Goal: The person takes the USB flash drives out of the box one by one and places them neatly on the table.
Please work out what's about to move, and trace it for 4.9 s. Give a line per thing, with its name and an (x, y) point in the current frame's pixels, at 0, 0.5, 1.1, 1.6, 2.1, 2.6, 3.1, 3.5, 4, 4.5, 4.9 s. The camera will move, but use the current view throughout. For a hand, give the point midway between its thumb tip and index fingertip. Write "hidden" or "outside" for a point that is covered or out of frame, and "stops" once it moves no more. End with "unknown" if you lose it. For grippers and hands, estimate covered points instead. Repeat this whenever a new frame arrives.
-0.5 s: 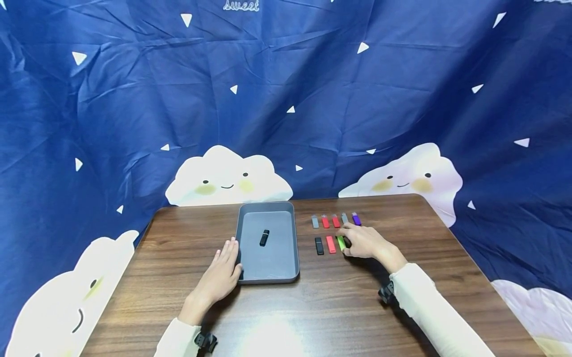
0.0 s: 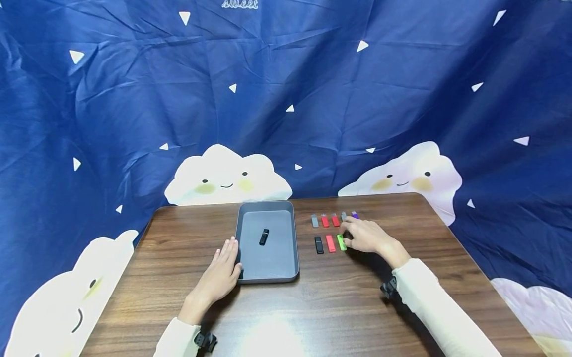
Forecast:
right hand: (349, 237) (343, 226) (319, 220) (305, 219) (294, 222) (283, 223) (275, 229) (270, 234) stops

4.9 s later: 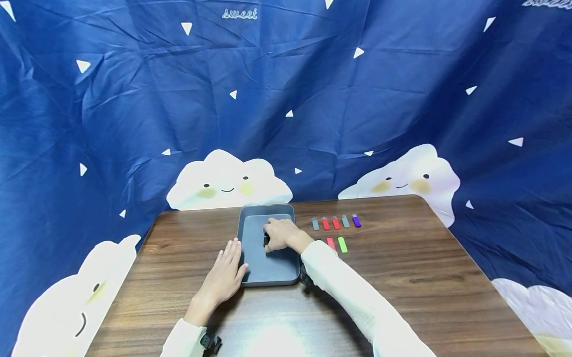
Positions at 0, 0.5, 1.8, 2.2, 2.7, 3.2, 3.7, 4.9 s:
black USB flash drive: (266, 240) (268, 239) (292, 233) (301, 232) (317, 230) (329, 230) (340, 231) (353, 241)
right hand: (271, 241) (273, 239) (296, 233) (306, 231) (322, 229) (334, 228) (345, 230) (359, 238)

